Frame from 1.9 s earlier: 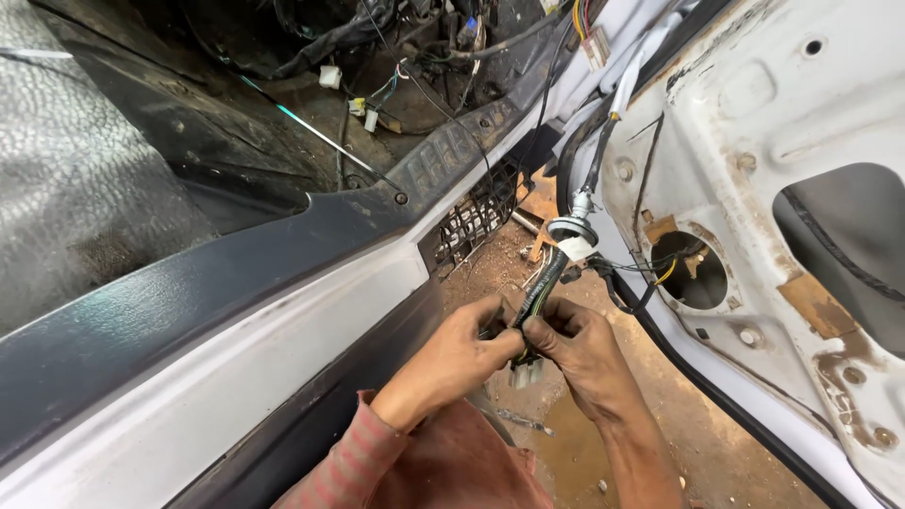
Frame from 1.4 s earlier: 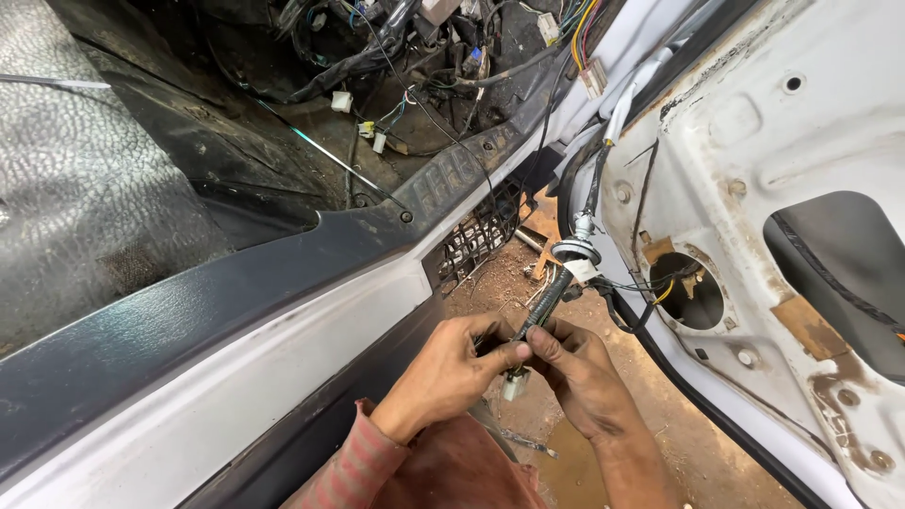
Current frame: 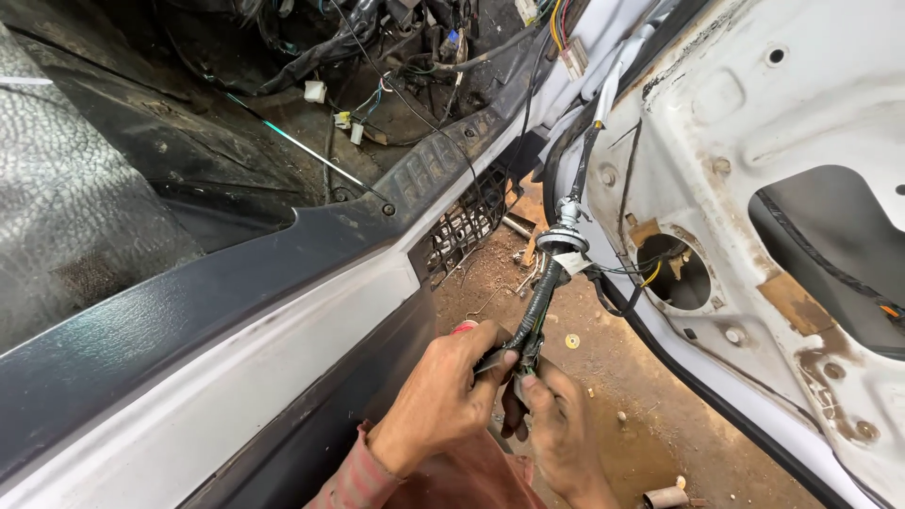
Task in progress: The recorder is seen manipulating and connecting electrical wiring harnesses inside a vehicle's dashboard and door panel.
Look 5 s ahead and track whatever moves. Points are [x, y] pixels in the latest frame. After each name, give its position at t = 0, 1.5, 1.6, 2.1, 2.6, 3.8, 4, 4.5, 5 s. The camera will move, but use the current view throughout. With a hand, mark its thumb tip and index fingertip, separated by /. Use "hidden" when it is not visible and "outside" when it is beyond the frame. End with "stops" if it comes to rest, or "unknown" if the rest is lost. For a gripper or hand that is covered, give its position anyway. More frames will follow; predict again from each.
black-taped wiring harness with grommet and white connector: [544, 290] [579, 298] [584, 310] [575, 272] [591, 277] [570, 280] [565, 277] [574, 283] [572, 289]
silver utility knife: [486, 363] [484, 378] [464, 405] [478, 385] [441, 255] [453, 378] [493, 348] [526, 332] [519, 324]
left hand: [512, 360]/[491, 360] [520, 315]/[523, 325] [513, 314]/[511, 325] [515, 315]/[543, 289] [527, 261]/[555, 236] [475, 396]/[480, 369] [520, 357]/[518, 351] [562, 343]/[550, 341] [545, 335]/[542, 338]
right hand: [530, 372]/[508, 388] [605, 400]/[581, 430] [620, 410]/[595, 435] [581, 362]/[549, 338] [625, 343]/[616, 367] [562, 349]/[554, 340] [547, 347]/[555, 340] [547, 355]/[558, 351] [565, 362]/[549, 356]

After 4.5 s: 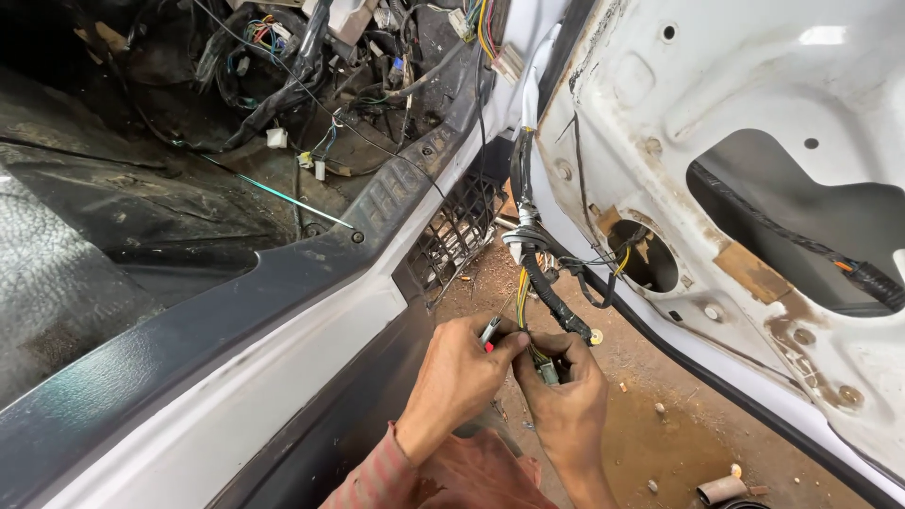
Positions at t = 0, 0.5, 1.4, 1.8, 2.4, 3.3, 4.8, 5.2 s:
black-taped wiring harness with grommet and white connector: [527, 276] [534, 282] [530, 277] [520, 272] [504, 279] [533, 277] [531, 271] [535, 265]
silver utility knife: [488, 334] [490, 326] [505, 327] [506, 340] [466, 362] [427, 393] [472, 340] [479, 340]
left hand: [521, 337]/[515, 337] [516, 331]/[516, 335] [543, 329]/[501, 345] [502, 350]/[489, 341] [483, 368]/[475, 358] [456, 385]/[459, 376] [506, 340]/[500, 351] [516, 340]/[516, 342]
right hand: [520, 350]/[532, 345] [541, 354]/[526, 351] [518, 356]/[517, 357] [509, 355]/[527, 353] [496, 359]/[507, 336] [535, 341]/[513, 328] [534, 347]/[523, 339] [541, 340]/[527, 334]

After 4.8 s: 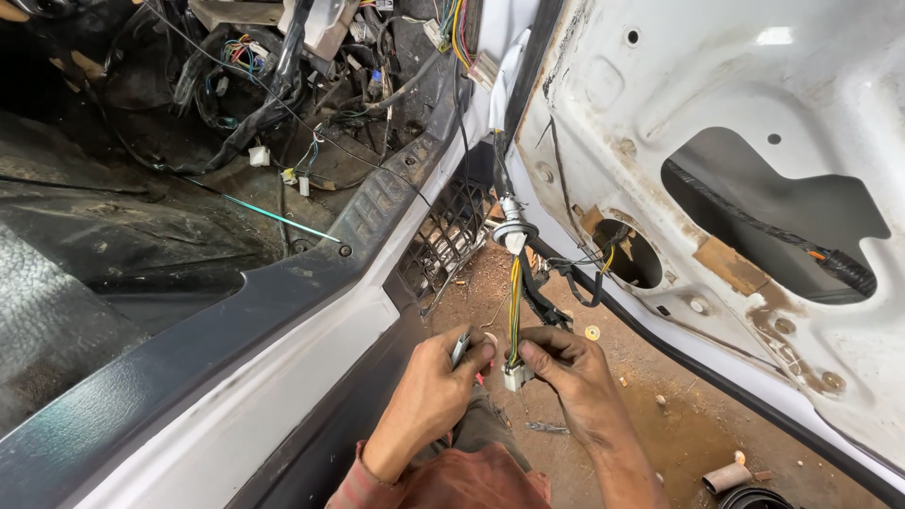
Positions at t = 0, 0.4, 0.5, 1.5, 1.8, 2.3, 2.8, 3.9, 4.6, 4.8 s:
black-taped wiring harness with grommet and white connector: [516, 274] [517, 268] [513, 271] [512, 267] [514, 267] [512, 266] [510, 269] [513, 270] [477, 260] [468, 257]
silver utility knife: [460, 351] [465, 351] [465, 347] [464, 350] [461, 348] [459, 343] [454, 351] [480, 367] [408, 351] [390, 355]
left hand: [492, 348]/[489, 359] [501, 348]/[502, 349] [504, 344]/[501, 351] [483, 345]/[471, 356] [485, 340]/[481, 357] [496, 343]/[495, 357] [491, 346]/[484, 351] [507, 371]/[489, 355] [463, 361]/[457, 318] [452, 369]/[428, 311]
right hand: [524, 351]/[513, 343] [531, 343]/[518, 337] [526, 345]/[514, 338] [507, 334]/[495, 334] [508, 332]/[496, 332] [510, 332]/[499, 333] [502, 327]/[495, 317] [514, 321]/[516, 308] [468, 345]/[461, 325] [462, 343]/[452, 322]

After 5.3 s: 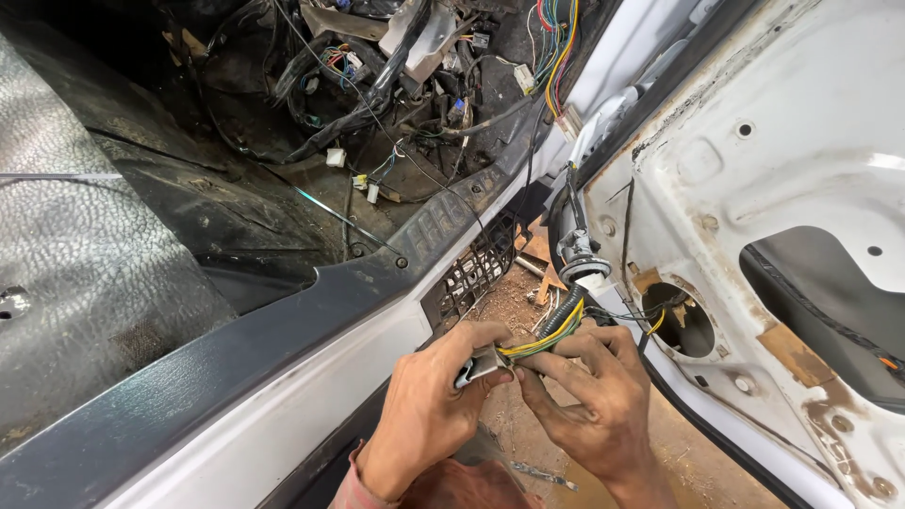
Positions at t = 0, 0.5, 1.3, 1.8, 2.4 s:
black-taped wiring harness with grommet and white connector: [573, 304] [552, 299] [542, 299] [539, 290] [482, 265]
silver utility knife: [464, 375] [462, 371] [467, 369] [468, 358] [379, 308]
left hand: [509, 380]/[500, 333] [493, 376]/[497, 337] [490, 382]/[498, 340] [483, 370]/[496, 331] [412, 312]/[395, 276]
right hand: [523, 371]/[528, 351] [525, 361]/[524, 339] [510, 352]/[509, 344] [499, 343]/[504, 336] [437, 292]/[442, 278]

